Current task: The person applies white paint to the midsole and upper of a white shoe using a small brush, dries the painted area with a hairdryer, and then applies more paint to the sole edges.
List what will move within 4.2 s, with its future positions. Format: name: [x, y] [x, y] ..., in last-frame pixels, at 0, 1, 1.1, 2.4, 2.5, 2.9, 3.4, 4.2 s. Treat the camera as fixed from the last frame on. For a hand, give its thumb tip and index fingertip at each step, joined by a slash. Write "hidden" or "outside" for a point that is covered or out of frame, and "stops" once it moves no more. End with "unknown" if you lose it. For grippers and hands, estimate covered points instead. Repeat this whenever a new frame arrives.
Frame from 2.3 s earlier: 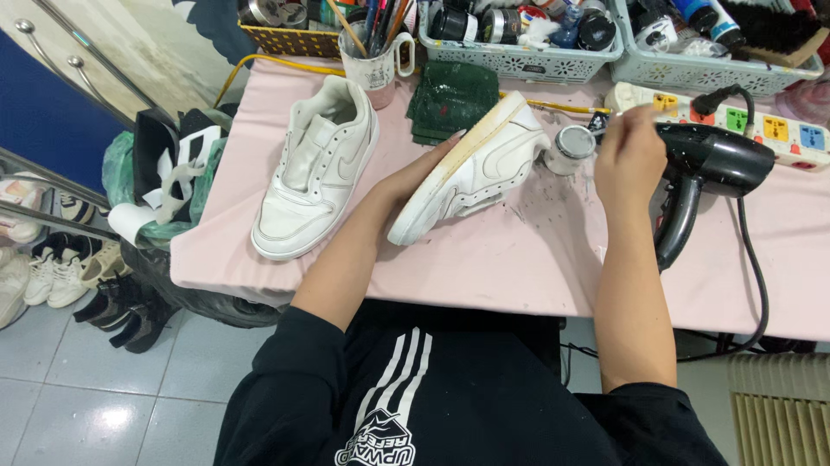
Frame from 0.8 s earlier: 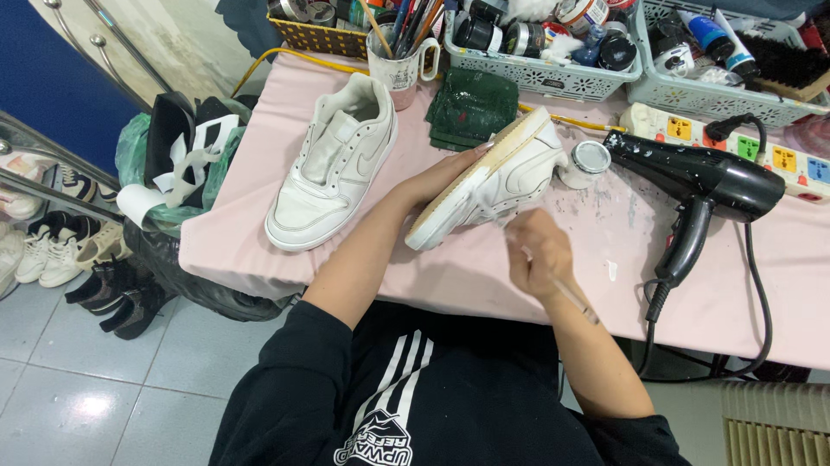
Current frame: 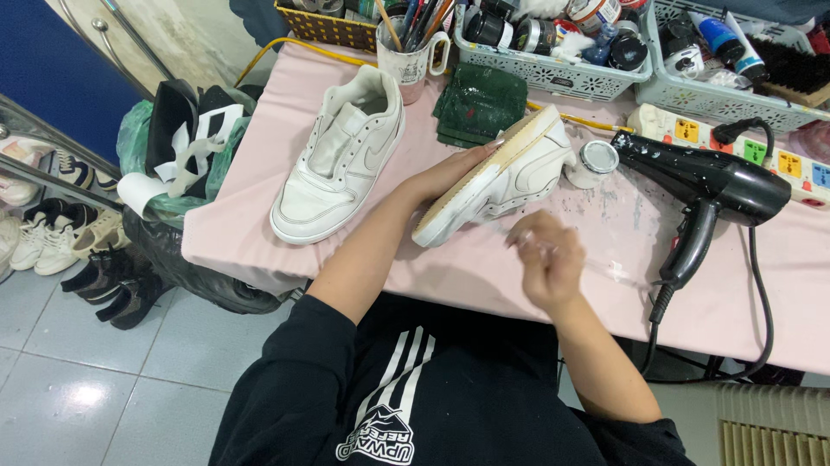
thin long-handled paintbrush: [547, 251] [514, 282] [530, 247] [555, 276] [521, 284] [526, 279] [519, 258] [617, 184]
right hand: [522, 232]/[527, 232] [482, 262]/[487, 260] [507, 236]/[515, 236] [527, 237]/[527, 234] [498, 254]/[505, 260] [501, 247]/[503, 248] [484, 245]/[487, 242] [587, 171]/[591, 180]

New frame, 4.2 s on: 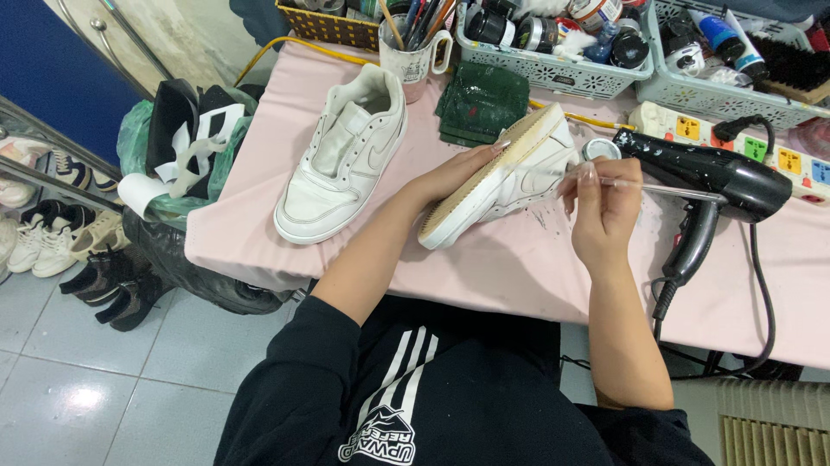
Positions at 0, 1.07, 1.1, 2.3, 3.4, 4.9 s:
thin long-handled paintbrush: [617, 183] [620, 169] [621, 174] [626, 167] [623, 178] [603, 174]
right hand: [587, 169]/[591, 178] [592, 160]/[597, 162] [591, 162]/[596, 163] [606, 157]/[608, 160] [600, 168]/[602, 171] [586, 168]/[592, 168]

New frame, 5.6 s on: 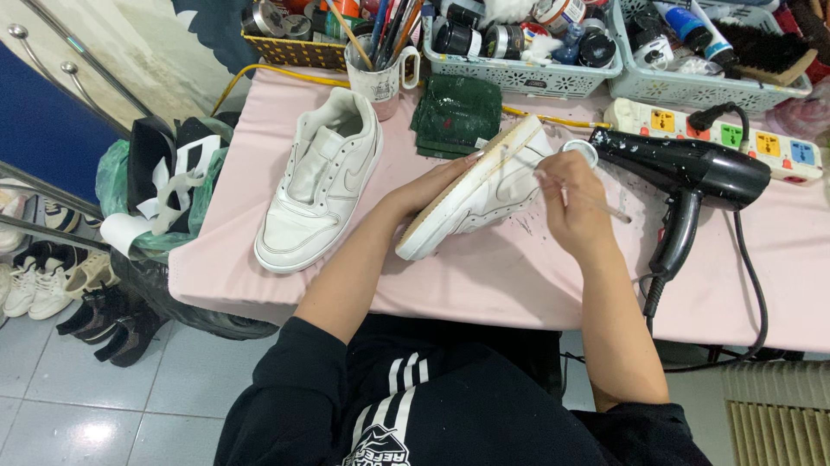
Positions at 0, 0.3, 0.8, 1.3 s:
thin long-handled paintbrush: [565, 185] [587, 162] [600, 189] [577, 172]
right hand: [544, 176]/[548, 174] [565, 157]/[568, 161] [578, 177]/[580, 178] [558, 169]/[564, 171]

